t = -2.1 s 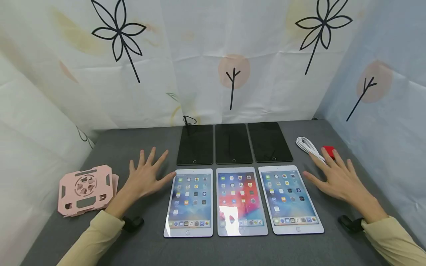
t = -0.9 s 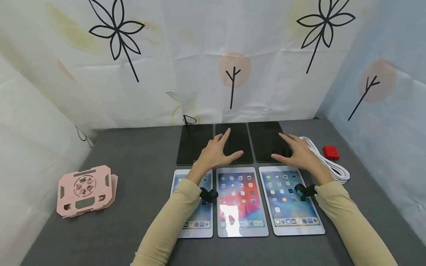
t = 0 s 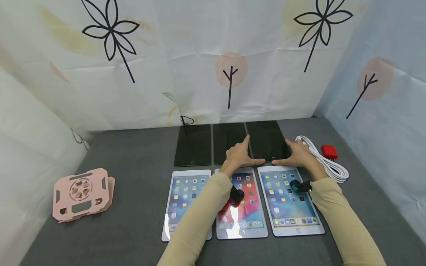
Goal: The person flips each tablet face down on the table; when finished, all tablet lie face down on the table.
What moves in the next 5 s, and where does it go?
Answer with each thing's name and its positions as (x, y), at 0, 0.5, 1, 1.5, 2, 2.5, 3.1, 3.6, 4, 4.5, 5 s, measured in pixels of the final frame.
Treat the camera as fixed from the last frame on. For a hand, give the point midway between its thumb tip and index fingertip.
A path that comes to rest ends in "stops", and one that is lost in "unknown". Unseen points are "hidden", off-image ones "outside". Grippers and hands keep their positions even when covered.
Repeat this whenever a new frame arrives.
black tablet with gray back: (268, 141) (268, 141) (268, 141) (269, 140) (270, 139) (272, 136) (273, 132) (270, 130) (268, 129) (263, 127) (257, 127)
left hand: (256, 147) (257, 153) (258, 154) (258, 155) (258, 154) (260, 154) (264, 153) (265, 152) (265, 152) (264, 131) (263, 130)
right hand: (280, 150) (281, 152) (282, 152) (283, 151) (283, 148) (285, 143) (284, 137) (278, 136) (275, 136) (268, 136) (263, 144)

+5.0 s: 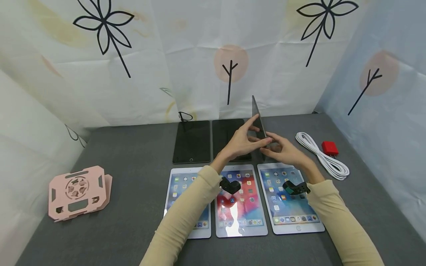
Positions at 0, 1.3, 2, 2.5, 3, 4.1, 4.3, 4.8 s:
black tablet with gray back: (258, 124) (254, 125) (252, 126) (258, 129) (265, 134) (269, 136) stops
left hand: (263, 127) (255, 128) (250, 128) (249, 131) (253, 141) (258, 147) stops
right hand: (263, 141) (261, 148) (263, 147) (270, 145) (277, 146) (284, 148) stops

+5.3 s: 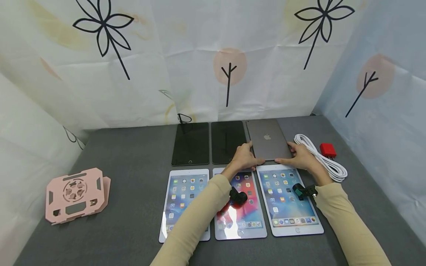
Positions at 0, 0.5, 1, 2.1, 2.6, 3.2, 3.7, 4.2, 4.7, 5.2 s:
left hand: (257, 150) (258, 150) (258, 150) (223, 145) (212, 152) (213, 153) (215, 154) (216, 154) (217, 155) (220, 155)
right hand: (283, 151) (284, 151) (282, 151) (256, 149) (246, 151) (244, 154) (243, 154) (244, 154) (244, 151) (245, 149)

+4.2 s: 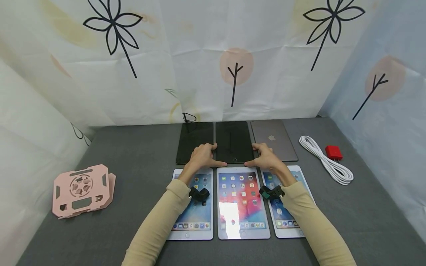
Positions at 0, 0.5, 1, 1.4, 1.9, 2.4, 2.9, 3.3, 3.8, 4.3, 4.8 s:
black tablet with gray back: (234, 142) (235, 141) (238, 139) (242, 138) (247, 135) (251, 134) (254, 132) (255, 131) (254, 128) (252, 127) (250, 127)
left hand: (220, 154) (221, 155) (225, 155) (228, 154) (235, 153) (240, 153) (245, 153) (248, 152) (251, 152) (251, 138) (254, 134)
right hand: (248, 154) (248, 151) (250, 149) (252, 149) (258, 144) (261, 142) (264, 138) (263, 137) (261, 136) (257, 135) (252, 143)

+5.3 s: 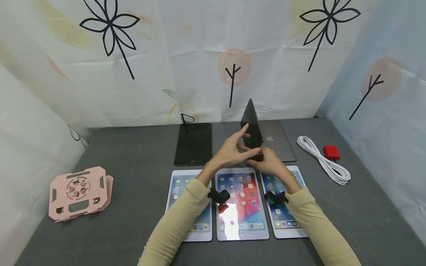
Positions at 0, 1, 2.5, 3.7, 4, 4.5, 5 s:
black tablet with gray back: (252, 129) (236, 129) (234, 138) (232, 141) stops
left hand: (252, 137) (236, 135) (217, 145) (219, 152) stops
right hand: (249, 158) (243, 152) (247, 148) (246, 154) stops

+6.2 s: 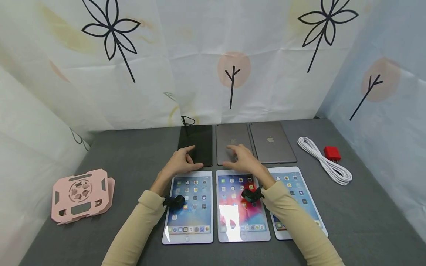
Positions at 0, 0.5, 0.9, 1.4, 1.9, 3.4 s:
black tablet: (195, 146) (195, 146) (195, 146) (195, 146) (195, 145) (218, 135)
left hand: (197, 155) (175, 158) (178, 159) (180, 158) (179, 156) (208, 154)
right hand: (225, 156) (212, 158) (207, 158) (207, 157) (208, 156) (226, 138)

